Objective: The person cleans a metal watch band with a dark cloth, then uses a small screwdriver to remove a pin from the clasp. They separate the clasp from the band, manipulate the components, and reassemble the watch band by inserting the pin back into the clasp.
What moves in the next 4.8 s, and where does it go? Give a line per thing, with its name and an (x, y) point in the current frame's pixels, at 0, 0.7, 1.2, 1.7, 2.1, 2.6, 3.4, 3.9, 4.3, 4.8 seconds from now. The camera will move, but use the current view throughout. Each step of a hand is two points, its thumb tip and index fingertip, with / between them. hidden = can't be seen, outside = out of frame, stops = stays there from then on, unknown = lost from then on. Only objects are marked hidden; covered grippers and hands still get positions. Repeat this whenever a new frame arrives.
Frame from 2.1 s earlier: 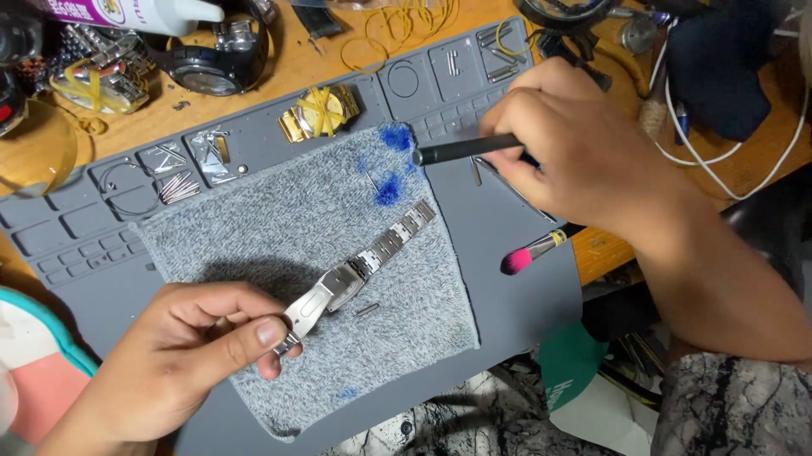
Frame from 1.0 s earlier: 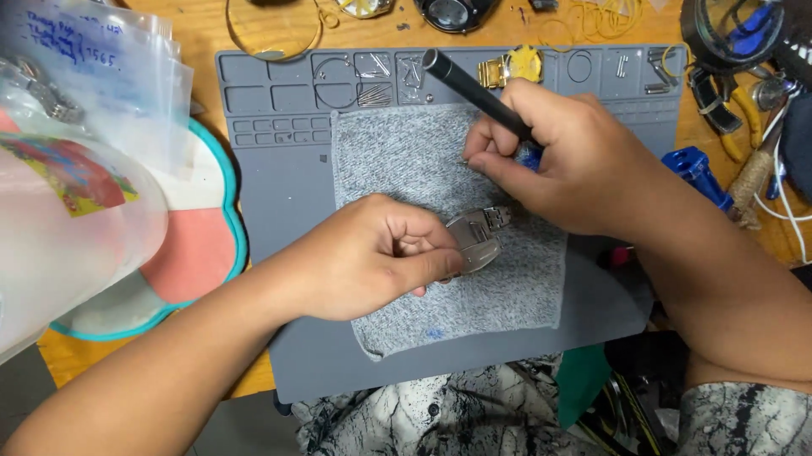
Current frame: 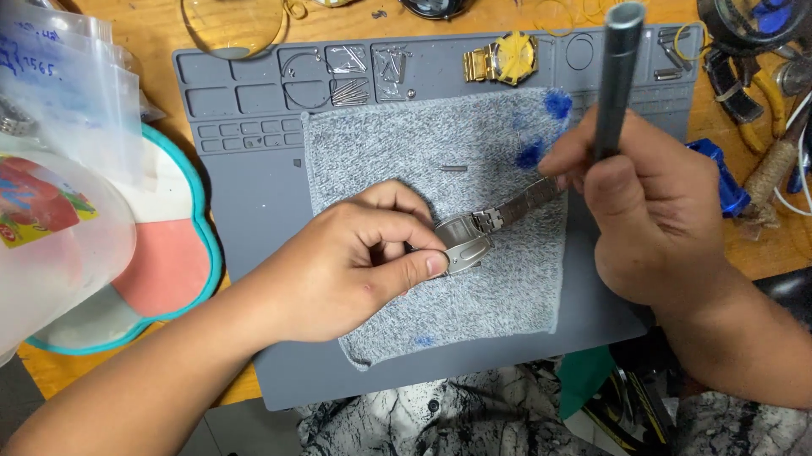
silver metal watch with link band: (462, 237) (461, 233) (460, 237) (454, 245) (449, 248) (448, 247) (442, 231) (439, 218) stops
dark gray precision screwdriver: (612, 101) (594, 154) (568, 139) (555, 151) (536, 166) (557, 162) (585, 273) (560, 326) (529, 337) (529, 339)
small metal screwdriver bit: (453, 167) (453, 167) (455, 166) (443, 174) (437, 175) (449, 172) hidden hidden (434, 247) (433, 247)
left hand: (441, 263)/(444, 275) (437, 263)/(443, 273) (438, 269)/(443, 276) (432, 270)/(434, 286) (427, 265)/(434, 282) (427, 261)/(434, 279) (423, 234)/(432, 248) (414, 220)/(424, 235) (412, 217)/(424, 230) (412, 217)/(420, 236)
right hand: (609, 166)/(551, 166) (521, 176)/(522, 154) (500, 160)/(499, 150) (481, 178)/(479, 158) (468, 182)/(464, 167) (482, 179)/(478, 163) (474, 292)/(477, 273) (473, 296)/(487, 280) (464, 302)/(473, 285) (455, 292)/(466, 280)

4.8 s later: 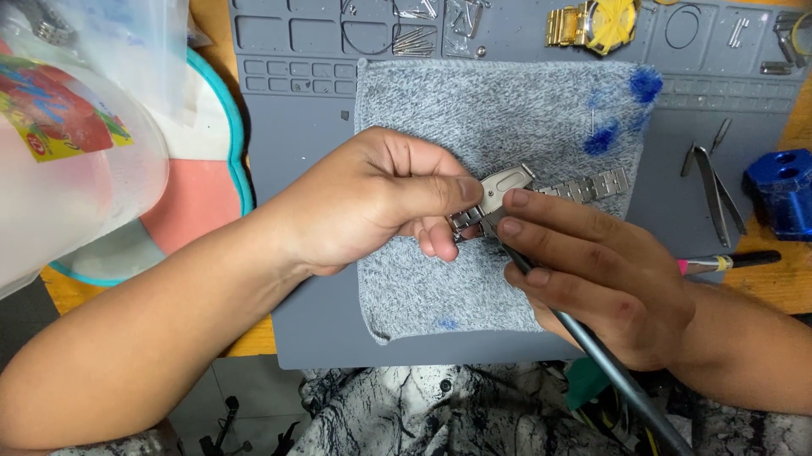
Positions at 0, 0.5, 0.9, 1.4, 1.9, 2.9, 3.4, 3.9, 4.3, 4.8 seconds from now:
silver metal watch with link band: (506, 196) (503, 196) (502, 200) (500, 202) (501, 203) (496, 207) (493, 206) (495, 206) (500, 207) (507, 208)
dark gray precision screwdriver: (594, 348) (589, 347) (594, 350) (580, 358) (573, 366) (590, 357) (593, 353) (597, 352) (599, 354) (611, 361)
small metal screwdriver bit: (492, 231) (489, 228) (487, 231) (476, 233) (475, 236) (478, 237) (475, 239) (477, 238) (481, 239) (489, 239)
left hand: (476, 195)/(481, 217) (481, 194)/(479, 222) (479, 194)/(470, 229) (478, 201)/(465, 232) (479, 197)/(460, 235) (473, 195)/(465, 229) (472, 197)/(461, 232) (473, 195)/(459, 233) (476, 195)/(451, 238) (480, 197)/(475, 227)
right hand: (509, 283)/(532, 273) (516, 281)/(527, 267) (505, 279)/(524, 273) (497, 285)/(517, 278) (503, 288)/(511, 280) (498, 283)/(521, 279) (498, 287)/(525, 283) (499, 289)/(525, 279) (499, 285)/(530, 276) (503, 283)/(537, 282)

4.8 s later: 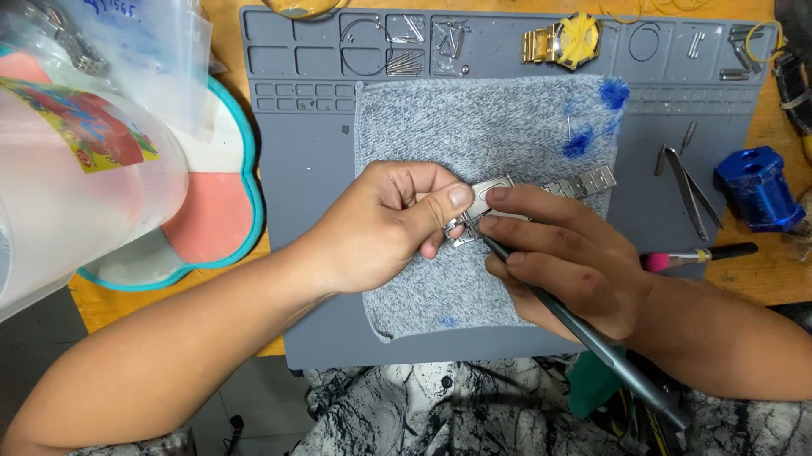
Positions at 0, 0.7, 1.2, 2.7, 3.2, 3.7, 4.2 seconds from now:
silver metal watch with link band: (490, 201) (488, 200) (486, 202) (487, 205) (498, 211) (502, 213) (516, 222)
dark gray precision screwdriver: (584, 329) (568, 338) (563, 342) (568, 350) (637, 311) (561, 250) (584, 257)
small metal screwdriver bit: (473, 228) (474, 228) (470, 230) (472, 234) (558, 182) (572, 135) (605, 150)
left hand: (466, 193)/(463, 221) (467, 195)/(464, 224) (465, 196)/(463, 226) (468, 196)/(460, 230) (468, 195)/(467, 222) (479, 205)/(474, 233) (477, 230)/(484, 233)
right hand: (489, 269)/(515, 262) (483, 268)/(508, 261) (484, 274)/(504, 268) (484, 277)/(509, 273) (573, 255)/(573, 229) (497, 241)/(533, 212) (514, 247)/(558, 232)

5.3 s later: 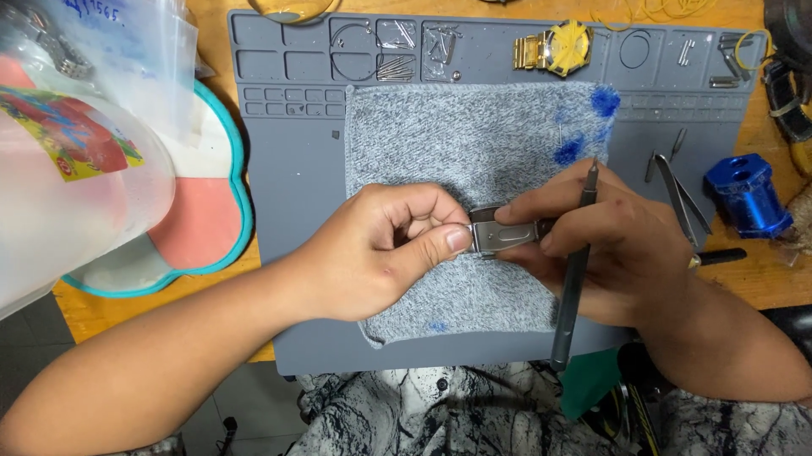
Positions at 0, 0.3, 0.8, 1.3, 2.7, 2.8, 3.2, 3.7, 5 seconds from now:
silver metal watch with link band: (500, 232) (500, 233) (502, 234) (497, 235) (515, 288) (518, 289) (523, 273) (521, 258) (510, 252)
dark gray precision screwdriver: (576, 269) (573, 272) (581, 272) (581, 282) (612, 342) (617, 344) (626, 303) (656, 260) (659, 195)
small metal screwdriver bit: (595, 163) (590, 168) (603, 171) (594, 184) (582, 180) (591, 181) (611, 173) (664, 140) (659, 145)
left hand: (464, 238)/(458, 252) (466, 236)/(460, 251) (467, 242)/(461, 249) (467, 247)/(460, 250) (538, 329)/(563, 254) (526, 299)/(550, 259) (474, 275)/(471, 272) (465, 266)/(458, 252) (474, 264)/(475, 251)
right hand: (510, 262)/(554, 249) (507, 264)/(548, 255) (518, 266)/(554, 255) (520, 270)/(549, 269) (538, 311)/(570, 305) (540, 306)/(569, 304) (651, 252)/(595, 248) (669, 228)/(632, 205) (576, 287)/(570, 250)

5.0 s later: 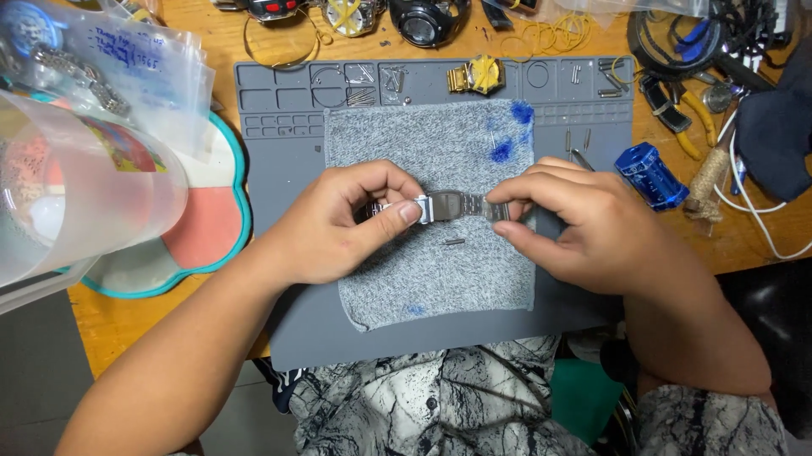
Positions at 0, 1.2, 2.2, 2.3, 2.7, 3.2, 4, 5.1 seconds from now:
silver metal watch with link band: (444, 205) (414, 206) (419, 204) (419, 208) (392, 218) (423, 211) (444, 185) (463, 186)
left hand: (416, 211)/(418, 207) (413, 215)/(421, 194) (400, 242)/(419, 179) (400, 236)/(413, 205) (402, 233)/(413, 203) (412, 238)/(406, 205) (412, 207)/(405, 227) (428, 220)/(418, 231)
right hand: (499, 230)/(489, 201) (429, 218)/(430, 185) (442, 225)/(460, 188) (438, 227)/(456, 189) (395, 233)/(394, 213) (450, 233)/(462, 210) (521, 193)/(510, 178) (587, 132)/(565, 112)

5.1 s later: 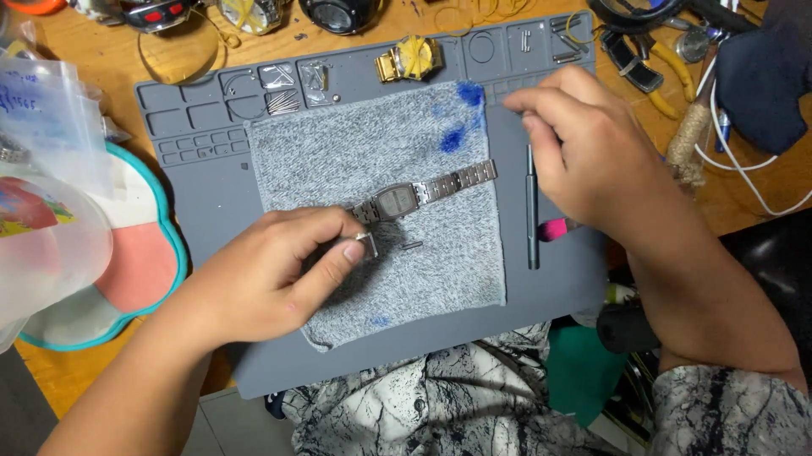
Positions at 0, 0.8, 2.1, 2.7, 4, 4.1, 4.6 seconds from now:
silver metal watch with link band: (396, 203) (479, 190) (437, 179) (430, 197) (342, 227) (340, 226) (336, 223)
thin metal watch pin: hidden (539, 185) (467, 187) hidden hidden hidden hidden
left hand: (358, 248)/(354, 258) (489, 214)/(470, 220) (424, 193)/(436, 198) (435, 208)/(444, 216) (332, 251)/(338, 257) (333, 247)/(345, 253) (328, 243)/(339, 250)
right hand: (535, 119)/(509, 98) (547, 187)/(543, 180) (468, 191)/(478, 187) (462, 237)/(450, 162) (380, 243)/(362, 208) (369, 250)/(349, 219) (366, 258)/(353, 217)

